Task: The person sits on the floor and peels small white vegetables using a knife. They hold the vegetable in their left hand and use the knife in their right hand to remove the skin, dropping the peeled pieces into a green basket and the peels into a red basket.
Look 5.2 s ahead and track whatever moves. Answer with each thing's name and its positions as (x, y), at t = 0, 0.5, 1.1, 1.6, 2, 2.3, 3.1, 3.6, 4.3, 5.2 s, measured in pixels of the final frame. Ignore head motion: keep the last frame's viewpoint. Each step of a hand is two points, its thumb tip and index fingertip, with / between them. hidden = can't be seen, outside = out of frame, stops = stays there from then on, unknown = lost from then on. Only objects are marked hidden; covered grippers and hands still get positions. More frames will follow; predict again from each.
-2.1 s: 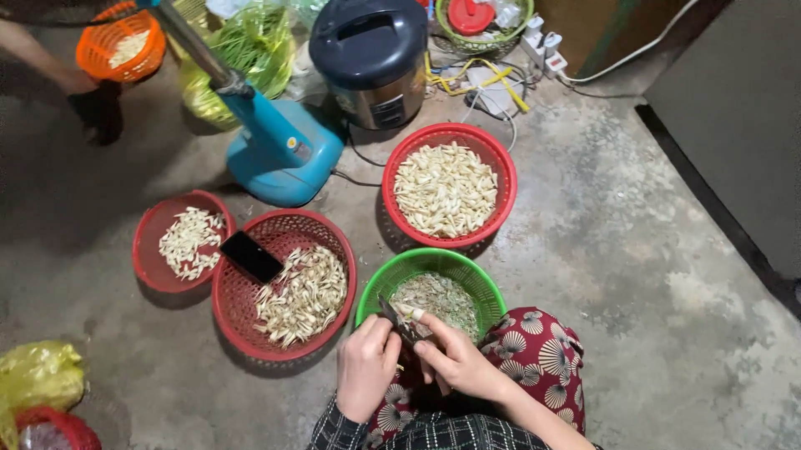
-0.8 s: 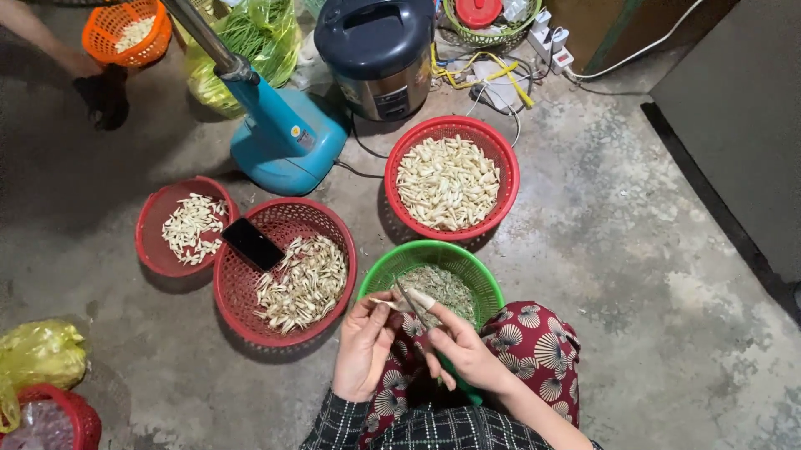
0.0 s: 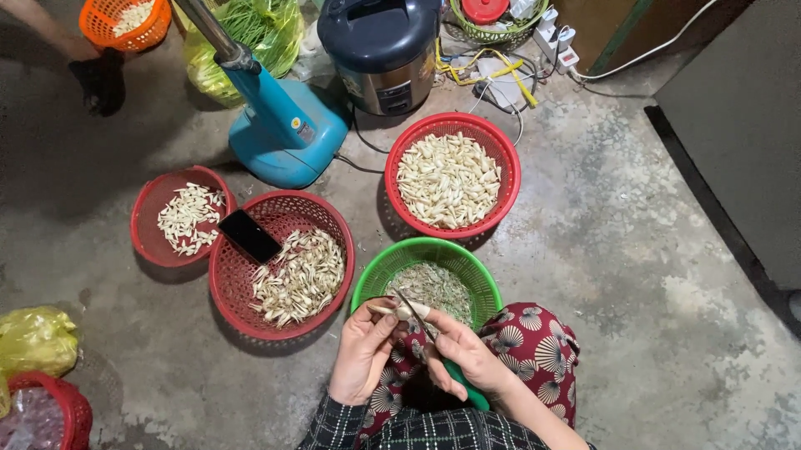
knife with green handle: (436, 342) (436, 344) (438, 343) (416, 338) (423, 336) (423, 336) (451, 327) (429, 342) (450, 327) (415, 340)
small white vegetable bulb: (387, 310) (385, 311) (395, 307) (411, 302) (414, 300) (416, 301) (404, 302) (411, 304) (402, 308) (410, 307)
left hand: (394, 320)/(395, 305) (393, 323)/(393, 309) (379, 313)/(392, 298) (391, 317)/(402, 295) (392, 318)/(402, 301) (393, 320)/(400, 306) (388, 316)/(390, 299) (392, 321)/(389, 309) stops
right hand: (436, 335)/(407, 310) (436, 337)/(409, 311) (436, 325)/(425, 280) (420, 343)/(430, 278) (425, 338)/(429, 280) (425, 336)/(426, 280) (447, 313)/(441, 273) (429, 332)/(420, 283) (446, 316)/(438, 279) (418, 342)/(422, 282)

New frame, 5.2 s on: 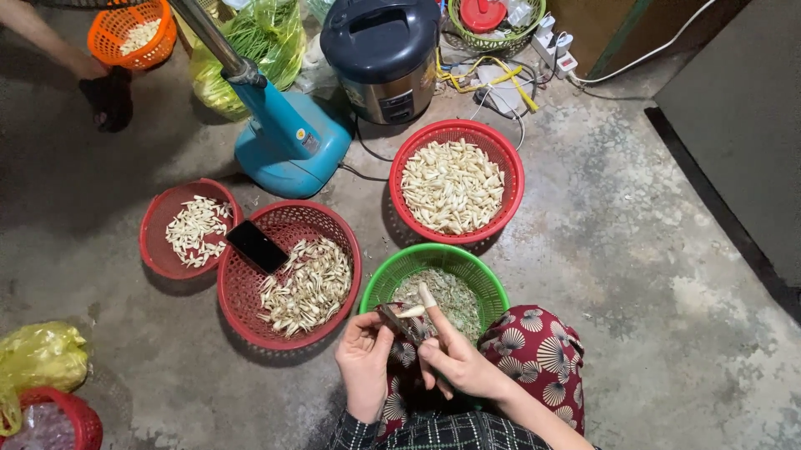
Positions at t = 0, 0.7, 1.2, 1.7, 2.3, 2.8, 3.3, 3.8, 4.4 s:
knife with green handle: (417, 344) (440, 339) (416, 341) (419, 336) (432, 344) (435, 345) (434, 342) (452, 338) (422, 344)
right hand: (419, 345)/(422, 286) (435, 328)/(424, 289) (419, 342)/(421, 284) (422, 344)/(404, 310) (429, 338)/(428, 281) (433, 333)/(415, 299) (428, 331)/(412, 297) (446, 315)/(438, 275) (423, 341)/(424, 284)

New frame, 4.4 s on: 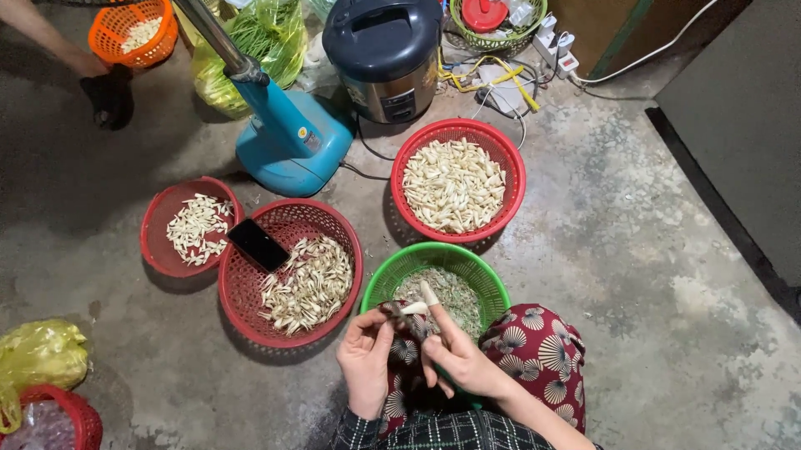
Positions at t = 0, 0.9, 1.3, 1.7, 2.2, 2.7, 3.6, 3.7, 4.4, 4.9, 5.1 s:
knife with green handle: (423, 342) (414, 343) (416, 343) (434, 335) (422, 337) (417, 343) (421, 339) (424, 337) (435, 346) (442, 344) (423, 334)
small white vegetable bulb: (413, 309) (405, 314) (403, 314) (398, 311) (390, 317) (402, 308) (388, 316) (389, 315) (396, 315) (402, 310) (403, 313)
left hand: (392, 330)/(384, 317) (388, 334)/(380, 316) (390, 333)/(384, 318) (387, 326)/(383, 317) (382, 328)/(380, 321) (381, 324)/(377, 310) (385, 326)/(377, 314) (384, 326)/(378, 313) (390, 323)/(390, 304) (399, 314)/(403, 301) (403, 324)/(409, 301)
right hand: (424, 340)/(425, 283) (419, 346)/(414, 292) (419, 345)/(411, 296) (431, 327)/(419, 294) (423, 338)/(407, 299) (421, 344)/(412, 292) (424, 343)/(406, 306) (427, 338)/(409, 301) (433, 330)/(410, 300) (440, 321)/(425, 288) (429, 340)/(419, 294)

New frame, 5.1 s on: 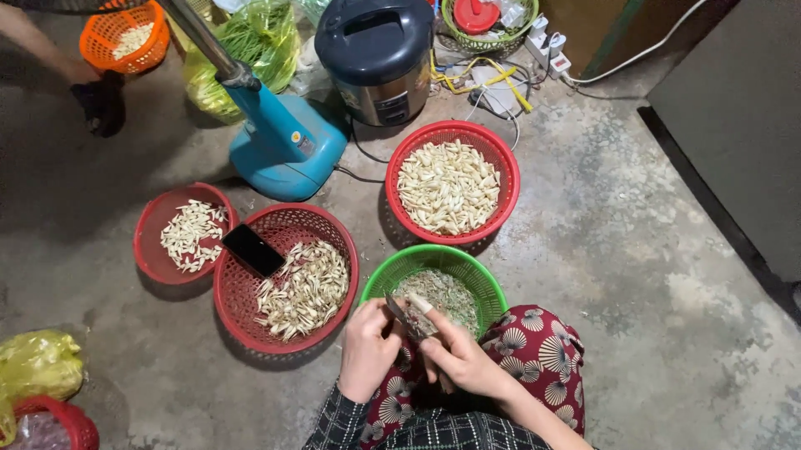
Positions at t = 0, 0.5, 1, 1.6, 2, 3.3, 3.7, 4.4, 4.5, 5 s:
knife with green handle: (418, 335) (473, 341) (438, 333) (413, 324) (380, 356) (403, 362) (401, 362) (399, 362) (423, 366) (397, 367)
small white vegetable bulb: hidden hidden hidden hidden (357, 317) (376, 343) (376, 344) (382, 354) (397, 362) (384, 339)
handful of unpeeled white bulbs: hidden hidden (282, 302) (277, 281) hidden (354, 350) (353, 351) (355, 356) (368, 365) hidden
left hand: (399, 326)/(404, 303) (441, 277)/(443, 249) (291, 298)/(292, 297) (287, 286)/(272, 276) (346, 329)/(359, 306) (376, 356)/(376, 336) (378, 357)/(377, 341) (381, 362)/(384, 343) (394, 373)/(399, 362) (376, 354)/(377, 354)
right hand: (425, 341)/(414, 295) (474, 316)/(470, 283) (443, 349)/(437, 309) (416, 338)/(402, 301) (392, 365)/(369, 317) (409, 370)/(389, 328) (411, 375)/(388, 334) (408, 367)/(391, 337) (411, 349)/(396, 323) (409, 374)/(387, 325)

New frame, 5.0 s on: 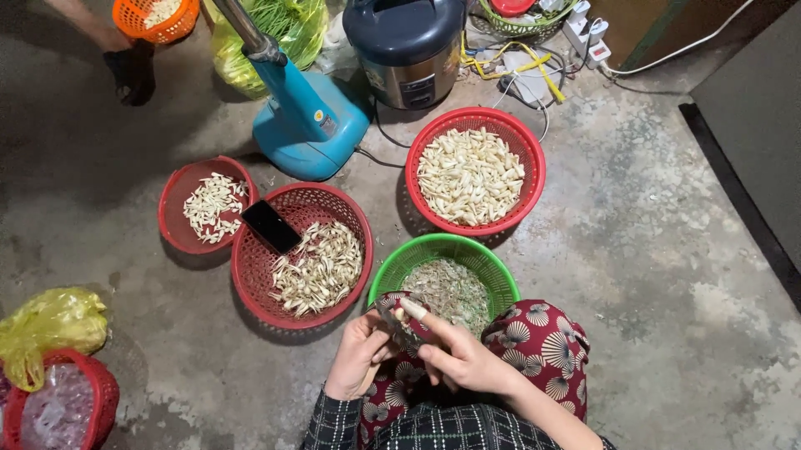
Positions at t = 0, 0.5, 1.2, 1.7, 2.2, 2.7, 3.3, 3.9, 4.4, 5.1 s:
knife with green handle: (412, 341) (418, 338) (420, 336) (425, 336) (430, 336) (430, 336) (437, 339) (420, 337) (419, 336) (432, 337)
small white vegetable bulb: (399, 314) (399, 318) (406, 308) (410, 304) (399, 312) (407, 307) (409, 303) stops
left hand: (391, 328)/(392, 328) (392, 327)/(399, 321) (395, 327)/(404, 312) (394, 325)/(393, 319) (393, 324)/(393, 321) (394, 324)/(391, 318) (395, 320)/(394, 312) (401, 329)/(401, 307) (398, 328)/(396, 315) (400, 321)/(399, 309)
right hand: (423, 349)/(405, 300) (425, 344)/(411, 297) (428, 341)/(414, 293) (431, 335)/(417, 291) (433, 336)/(415, 293) (434, 335)/(417, 296) (436, 331)/(426, 284) (422, 340)/(428, 279) (429, 343)/(416, 291) (432, 333)/(419, 285)

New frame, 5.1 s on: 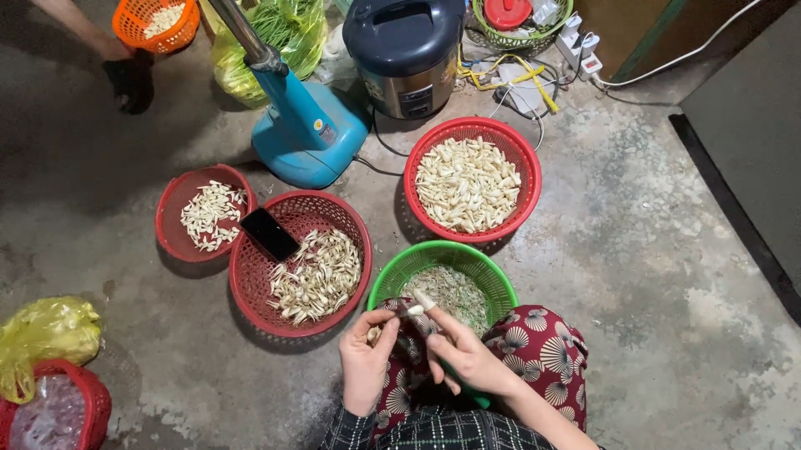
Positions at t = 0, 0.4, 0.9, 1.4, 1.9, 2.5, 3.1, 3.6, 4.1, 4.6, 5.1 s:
small white vegetable bulb: (412, 310) (409, 309) (409, 308) (394, 311) (392, 311) (402, 316) (401, 317) hidden hidden hidden hidden
handful of unpeeled white bulbs: (373, 334) (373, 332) (370, 335) (375, 329) (376, 328) (381, 332) (382, 327) (384, 322) (383, 325) hidden hidden
small white vegetable bulb: hidden hidden hidden hidden hidden hidden hidden (409, 317) (407, 330) (407, 309) (420, 303)
left hand: (397, 327)/(396, 315) (395, 328)/(390, 313) (395, 325)/(391, 314) (401, 324)/(394, 307) (400, 323)/(394, 305) (406, 329)/(402, 311) (403, 328)/(404, 316) (402, 334)/(413, 312) (404, 330)/(417, 312) (394, 308)/(394, 299) (403, 320)/(397, 308)

